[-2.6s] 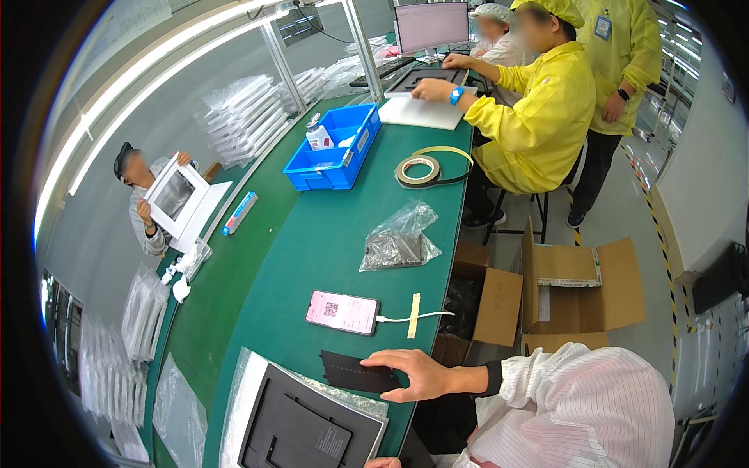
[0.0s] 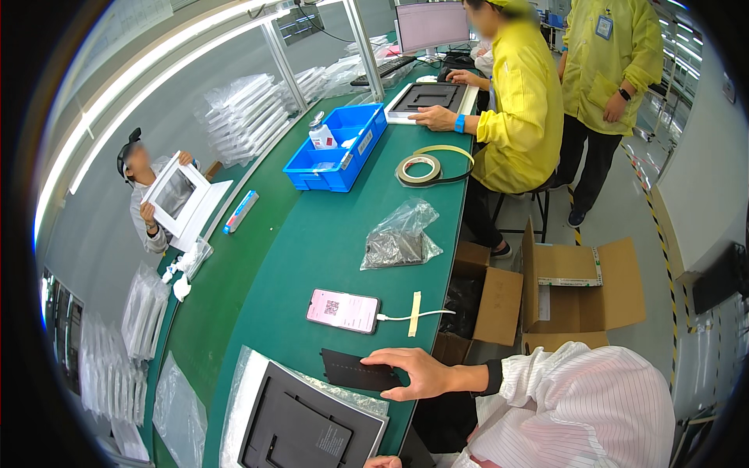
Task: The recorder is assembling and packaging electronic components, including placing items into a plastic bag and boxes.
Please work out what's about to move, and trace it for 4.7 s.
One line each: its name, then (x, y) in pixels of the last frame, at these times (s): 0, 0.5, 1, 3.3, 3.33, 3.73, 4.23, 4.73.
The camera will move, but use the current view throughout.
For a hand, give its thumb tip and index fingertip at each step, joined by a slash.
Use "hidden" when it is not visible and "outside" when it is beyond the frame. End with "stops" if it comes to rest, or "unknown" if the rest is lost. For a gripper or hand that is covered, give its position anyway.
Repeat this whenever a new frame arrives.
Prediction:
small black plastic cover plate: (357, 371) (357, 371) hidden (364, 326) (365, 324) (364, 351) (374, 327) (374, 329)
left hand: (393, 457)/(394, 461) (393, 457)/(394, 461) (393, 457)/(393, 461) (403, 437)/(404, 435) (403, 437)/(405, 435) (394, 446)/(397, 444) (391, 449)/(394, 450) (389, 453)/(393, 454)

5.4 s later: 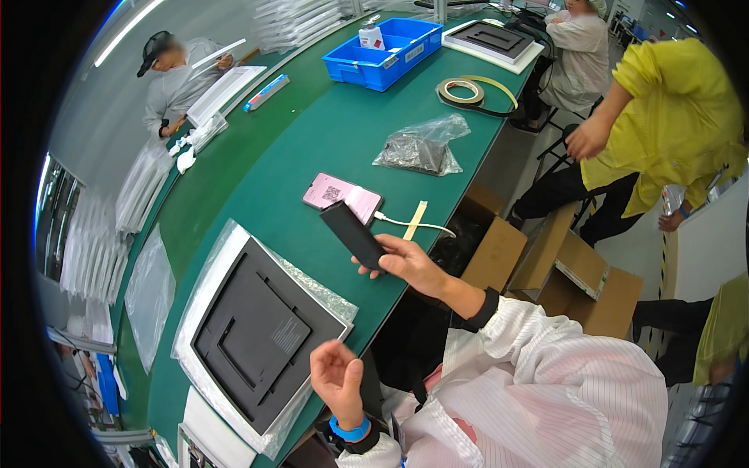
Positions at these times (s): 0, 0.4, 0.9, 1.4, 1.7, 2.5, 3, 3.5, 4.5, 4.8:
small black plastic cover plate: (353, 235) (353, 322) (422, 308) (401, 315) (378, 300) (360, 287) (257, 368) hidden (150, 409) (260, 407)
left hand: (350, 357)/(339, 344) (360, 337)/(338, 291) (449, 323)/(407, 275) (437, 333)/(393, 282) (415, 317)/(357, 264) (396, 291)/(347, 266) (291, 386)/(251, 327) unknown
right hand: (379, 261)/(359, 243) (381, 351)/(357, 292) (439, 346)/(433, 287) (427, 356)/(414, 295) (415, 332)/(393, 265) (395, 312)/(366, 258) (392, 304)/(354, 250) (365, 264)/(351, 241) (371, 263)/(357, 244) (371, 265)/(356, 245)

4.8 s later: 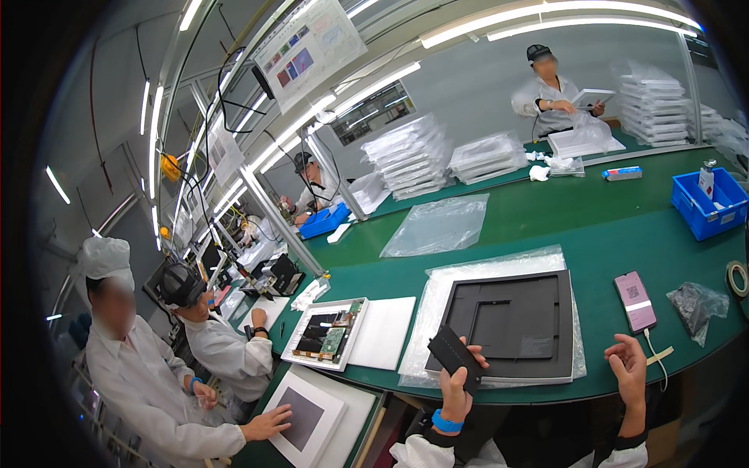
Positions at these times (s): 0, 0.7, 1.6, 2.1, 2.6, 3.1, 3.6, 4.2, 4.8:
left hand: (463, 366)/(463, 339) (460, 367)/(465, 337) (457, 370)/(462, 342) (455, 369)/(461, 343) (452, 368)/(461, 343) (451, 368)/(461, 342) (445, 370)/(454, 344) (450, 371)/(460, 344) (437, 365)/(455, 340)

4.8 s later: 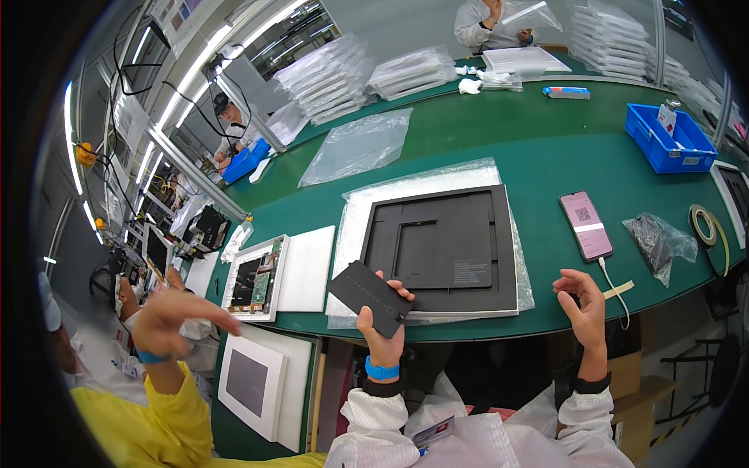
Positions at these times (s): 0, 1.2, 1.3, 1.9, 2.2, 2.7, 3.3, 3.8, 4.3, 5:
small black plastic cover plate: (370, 298) (421, 294) (436, 298) (556, 302) (579, 282) (576, 286) (571, 289) (575, 288) (572, 283) (564, 279)
left hand: (361, 306)/(382, 272) (429, 317)/(431, 283) (456, 323)/(448, 287) (492, 374)/(470, 296) (368, 307)/(351, 289) (381, 318)/(366, 296) (502, 379)/(537, 329) (433, 342)/(445, 318) (362, 314)/(351, 289) (366, 307)/(354, 289)
right hand: (561, 294)/(563, 273) (553, 312)/(561, 278) (545, 320)/(556, 280) (581, 303)/(546, 274) (609, 272)/(571, 258) (608, 275)/(568, 262) (600, 276)/(561, 266) (601, 278)/(567, 269) (595, 278)/(564, 270) (582, 271)/(550, 269)

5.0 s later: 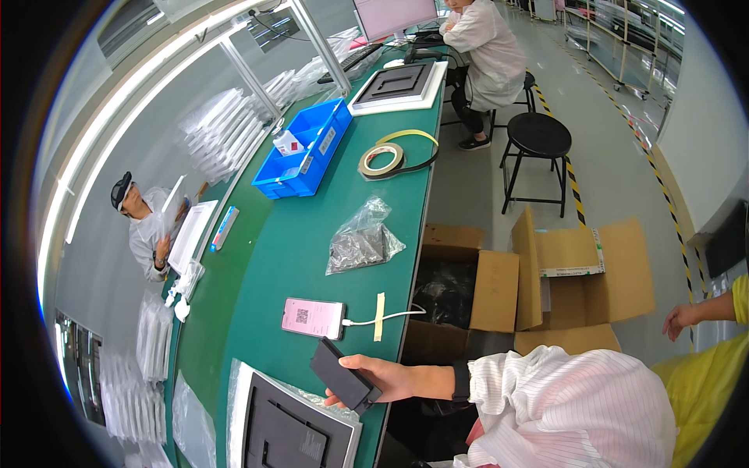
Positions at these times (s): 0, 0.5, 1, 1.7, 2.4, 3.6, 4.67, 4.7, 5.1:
small black plastic cover plate: (343, 374) (343, 375) (345, 375) (346, 376) (458, 372) (426, 421) outside outside outside
left hand: outside outside outside outside (461, 388)/(452, 369) (443, 415)/(433, 412) outside outside outside
right hand: (340, 357)/(331, 382) (339, 356)/(329, 382) (343, 358)/(331, 384) (344, 360)/(329, 386) (459, 392)/(452, 362) (436, 393)/(425, 391) (456, 460)/(438, 464) (456, 461)/(438, 466) (448, 465)/outside

